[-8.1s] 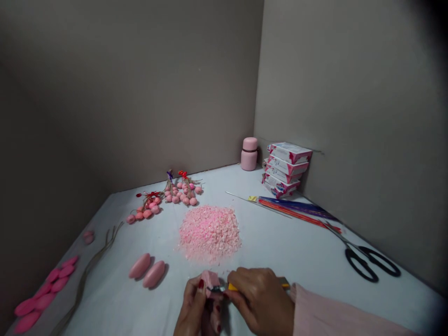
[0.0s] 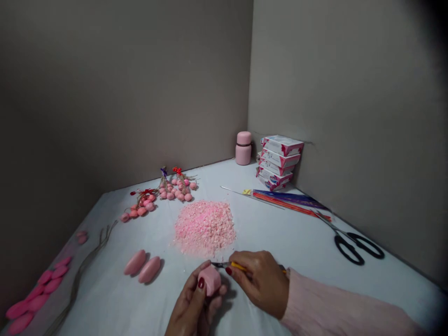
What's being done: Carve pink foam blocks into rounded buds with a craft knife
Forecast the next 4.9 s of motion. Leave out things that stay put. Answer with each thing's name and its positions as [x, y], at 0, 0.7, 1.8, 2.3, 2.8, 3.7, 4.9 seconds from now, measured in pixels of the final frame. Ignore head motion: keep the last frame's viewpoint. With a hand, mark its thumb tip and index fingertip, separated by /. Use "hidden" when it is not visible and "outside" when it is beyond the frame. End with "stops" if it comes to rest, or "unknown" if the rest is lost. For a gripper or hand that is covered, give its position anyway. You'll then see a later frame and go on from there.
yellow craft knife: [242, 268] [238, 278] [238, 280] [243, 269] [242, 266] [240, 275] [242, 274]
left hand: [209, 276]/[209, 263] [209, 275]/[213, 267] [210, 277]/[213, 269] [212, 284]/[215, 271] stops
right hand: [230, 269]/[238, 282] [227, 283]/[234, 290] [225, 286]/[232, 292] [228, 270]/[236, 282] [229, 267]/[237, 278] [228, 279]/[236, 288] [230, 273]/[238, 283]

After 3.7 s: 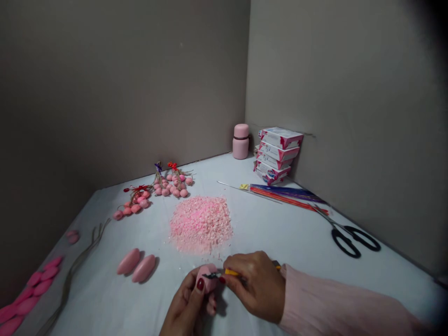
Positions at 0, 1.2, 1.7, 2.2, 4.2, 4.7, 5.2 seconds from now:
pink foam block: [207, 277] [209, 282] [208, 278] [209, 281] [204, 278] [203, 283] [198, 280]
left hand: [207, 278]/[214, 268] [211, 282]/[213, 268] [211, 278]/[216, 270] [210, 282]/[212, 270] [212, 283]/[212, 268] [207, 292]/[209, 274] [204, 284]/[212, 277]
right hand: [224, 277]/[233, 285] [226, 270]/[235, 280] [224, 282]/[233, 289] [228, 268]/[235, 279] [223, 280]/[231, 289] [222, 285]/[231, 293] [219, 277]/[228, 290]

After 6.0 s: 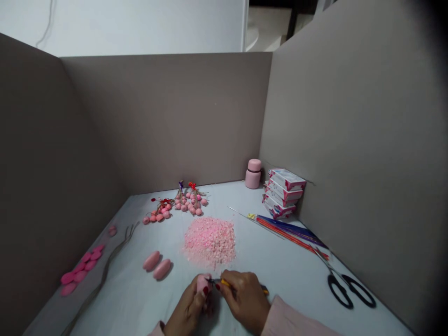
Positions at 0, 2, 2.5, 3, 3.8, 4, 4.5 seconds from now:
yellow craft knife: [232, 285] [225, 275] [232, 272] [227, 283] [238, 271] [230, 281] [227, 289]
pink foam block: [203, 285] hidden hidden [206, 275] stops
right hand: [221, 284]/[225, 295] [213, 274]/[216, 282] [220, 269]/[221, 282] [215, 279]/[218, 289] [225, 267]/[224, 278] [218, 279]/[219, 289] [214, 286]/[216, 291]

